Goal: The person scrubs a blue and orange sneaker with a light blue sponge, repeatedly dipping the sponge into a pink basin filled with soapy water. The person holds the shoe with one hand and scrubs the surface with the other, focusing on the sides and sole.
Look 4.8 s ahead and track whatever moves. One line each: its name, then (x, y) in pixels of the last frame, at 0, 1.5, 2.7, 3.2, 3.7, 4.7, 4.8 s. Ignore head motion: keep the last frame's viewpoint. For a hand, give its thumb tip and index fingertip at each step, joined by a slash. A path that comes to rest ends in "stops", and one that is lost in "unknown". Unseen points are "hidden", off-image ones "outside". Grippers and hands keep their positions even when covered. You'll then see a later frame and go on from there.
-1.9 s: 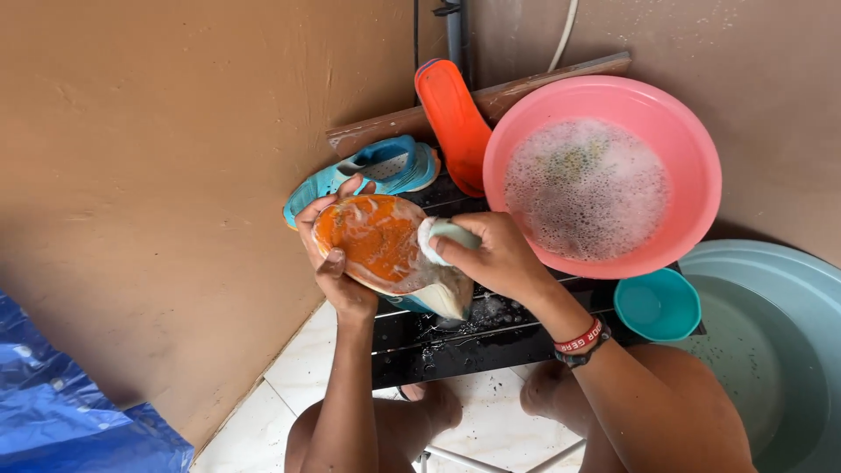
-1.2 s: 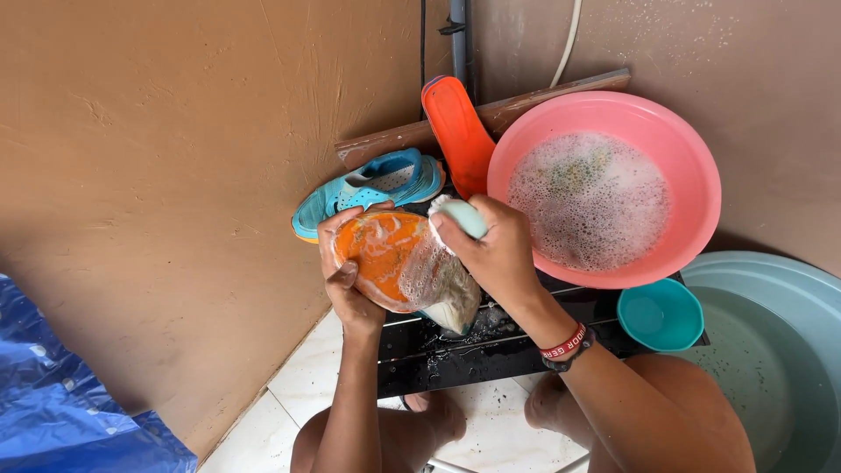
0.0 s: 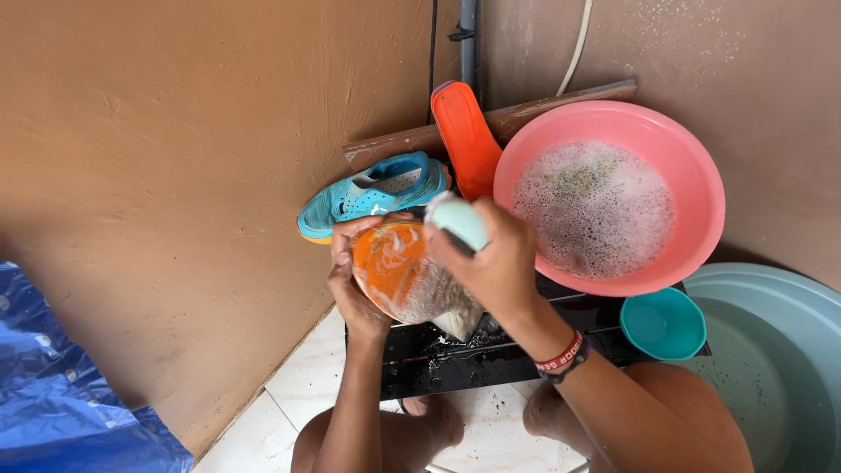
blue sneaker with orange sole: (410, 276) (418, 305) (448, 297) (428, 303) (407, 301) (390, 321) (391, 303)
light blue scrub brush: (457, 222) (432, 261) (479, 239) (489, 230) (487, 283) (435, 287) (445, 289)
left hand: (348, 255)/(377, 218) (379, 266)/(427, 230) (482, 304)/(454, 252) (495, 309)/(456, 245) (473, 295)/(425, 262) (459, 279)/(438, 258) (418, 263)/(409, 260)
right hand: (433, 230)/(456, 227) (400, 282)/(449, 265) (448, 260)/(462, 227) (463, 236)/(480, 217) (469, 314)/(467, 275) (410, 309)/(427, 281) (424, 312)/(422, 270)

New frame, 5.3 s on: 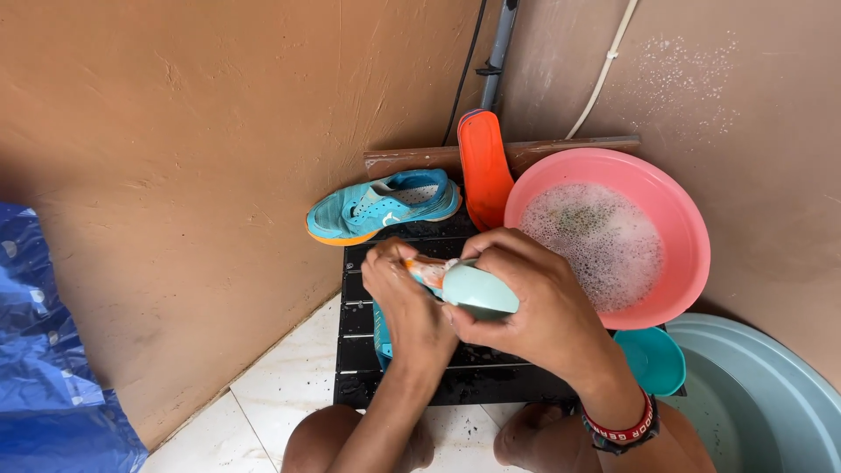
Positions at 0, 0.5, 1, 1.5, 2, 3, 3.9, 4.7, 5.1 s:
blue sneaker with orange sole: (413, 297) (413, 325) (413, 303) (414, 300) (409, 321) (411, 299) (403, 314) (439, 288) (431, 290)
light blue scrub brush: (478, 289) (467, 293) (475, 293) (481, 288) (475, 292) (487, 272) (460, 289) (504, 264) (491, 254)
left hand: (441, 283)/(414, 268) (475, 291)/(458, 273) (415, 273)/(430, 267) (449, 285)/(421, 264) (459, 290)/(444, 283) (456, 291)/(418, 254) (463, 299)/(425, 267) (460, 295)/(455, 261) (455, 296)/(445, 254)
right hand: (455, 306)/(464, 268) (444, 309)/(455, 277) (455, 312)/(466, 271) (461, 309)/(471, 269) (452, 313)/(465, 269) (463, 291)/(479, 264) (441, 307)/(455, 280) (495, 243)/(510, 260) (458, 286)/(477, 258)

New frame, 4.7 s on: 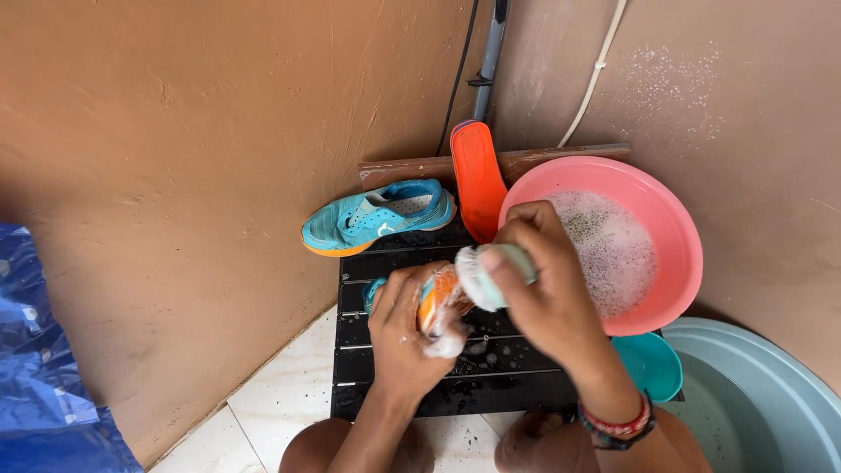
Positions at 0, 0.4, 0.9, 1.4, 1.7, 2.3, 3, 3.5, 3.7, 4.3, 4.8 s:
blue sneaker with orange sole: (431, 297) (423, 299) (407, 304) (436, 300) (440, 287) (442, 282) (429, 281) (441, 289) (445, 301) (419, 268) (450, 268)
light blue scrub brush: (494, 272) (480, 263) (464, 306) (490, 263) (496, 244) (490, 252) (482, 254) (471, 260) (472, 257) (482, 258) (498, 258)
left hand: (451, 304)/(446, 270) (447, 305)/(436, 263) (461, 325)/(452, 283) (472, 317)/(458, 286) (464, 311)/(451, 286) (444, 301)/(434, 277) (436, 298)/(422, 276) (456, 313)/(446, 285) (441, 315)/(421, 291) (453, 293)/(372, 244) (479, 309)/(441, 287)
right hand: (484, 252)/(500, 268) (448, 295)/(467, 267) (430, 336)/(451, 290) (457, 278)/(489, 252) (469, 250)/(498, 235) (466, 250)/(487, 241) (464, 251)/(480, 240) (446, 260)/(469, 253) (455, 252)/(474, 246) (467, 246)/(477, 252) (474, 261)/(493, 254)

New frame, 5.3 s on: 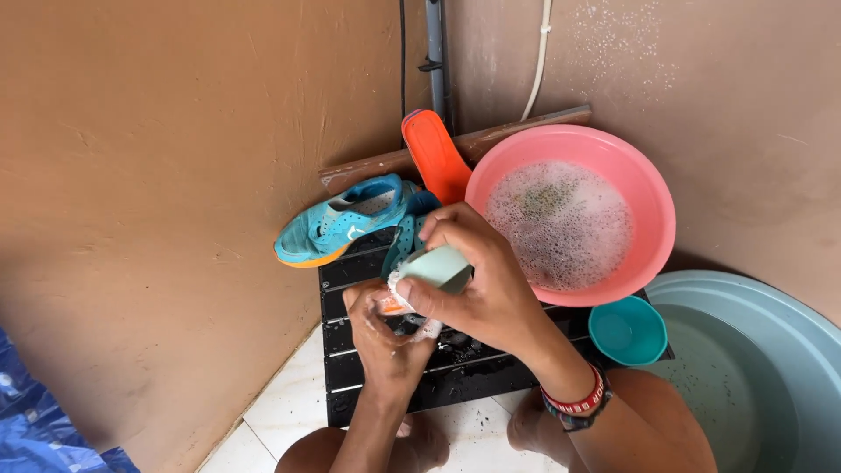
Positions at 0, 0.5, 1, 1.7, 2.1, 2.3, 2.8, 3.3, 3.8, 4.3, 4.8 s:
blue sneaker with orange sole: (410, 256) (407, 268) (389, 267) (400, 260) (401, 261) (406, 266) (407, 276) (403, 278) (392, 275) (386, 262) (392, 259)
light blue scrub brush: (430, 273) (443, 256) (430, 259) (413, 293) (417, 295) (441, 256) (430, 269) (427, 265) (417, 286) (428, 267) (450, 249)
left hand: (434, 307)/(387, 294) (438, 307)/(376, 285) (414, 295)/(360, 268) (437, 308)/(395, 284) (429, 305)/(387, 276) (432, 307)/(380, 274) (443, 317)/(391, 282) (436, 317)/(378, 280) (420, 313)/(371, 281) (400, 290)/(362, 263) (383, 284)/(349, 261)
right hand: (400, 285)/(433, 267) (418, 257)/(447, 256) (409, 266)/(423, 260) (376, 316)/(403, 292) (395, 302)/(409, 280) (421, 264)/(433, 255) (408, 289)/(423, 273) (407, 277)/(425, 269) (397, 304)/(417, 289) (406, 281)/(422, 274) (429, 248)/(444, 256)

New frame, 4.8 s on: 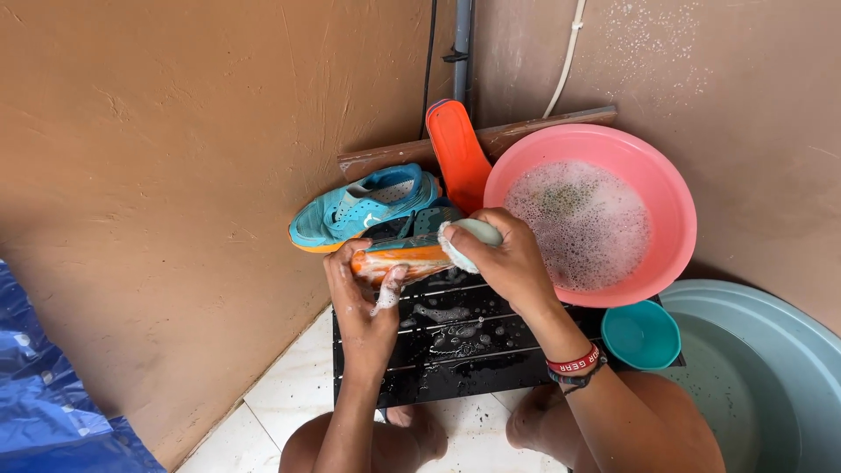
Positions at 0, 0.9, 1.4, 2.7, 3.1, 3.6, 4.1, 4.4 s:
light blue scrub brush: (469, 239) (452, 259) (452, 249) (450, 246) (467, 239) (462, 238) (450, 251) (480, 238)
left hand: (399, 271)/(367, 245) (414, 277)/(386, 248) stops
right hand: (448, 237)/(462, 246) (423, 275)/(435, 266) (426, 265)/(441, 256) (424, 257)/(431, 247) (440, 238)/(447, 235) (433, 241)/(443, 242) (424, 254)/(427, 246) (457, 221)/(478, 243)

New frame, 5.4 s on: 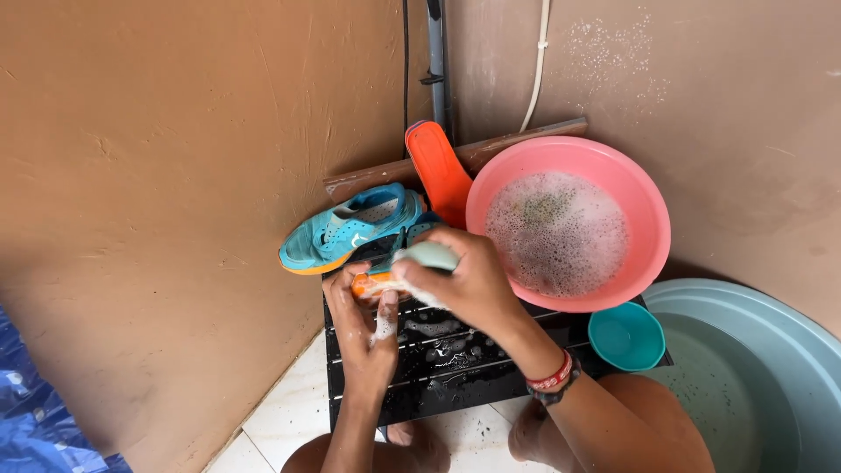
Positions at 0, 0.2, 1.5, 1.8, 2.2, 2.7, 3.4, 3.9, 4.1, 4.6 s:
blue sneaker with orange sole: (392, 263) (406, 268) (381, 263) (381, 263) (374, 262) (378, 261) (372, 265) (377, 263) (385, 264) (396, 268)
light blue scrub brush: (426, 264) (451, 252) (413, 281) (428, 264) (420, 264) (398, 286) (417, 273) (407, 285) (439, 255) (429, 274)
left hand: (385, 294)/(370, 268) (391, 300)/(379, 274) (367, 279)/(333, 267) (339, 271)/(312, 268) (333, 268)/(307, 273) (353, 268)/(321, 269) (338, 271)/(317, 272) (347, 276)/(326, 276) (350, 280)/(330, 275) (381, 291)/(361, 269)
right hand: (399, 268)/(410, 259) (424, 250)/(437, 259) (393, 292)/(408, 280) (411, 272)/(416, 266) (405, 270)/(408, 264) (375, 300)/(389, 281) (393, 282)/(406, 266) (385, 298)/(397, 274) (424, 264)/(437, 249) (411, 288)/(419, 273)

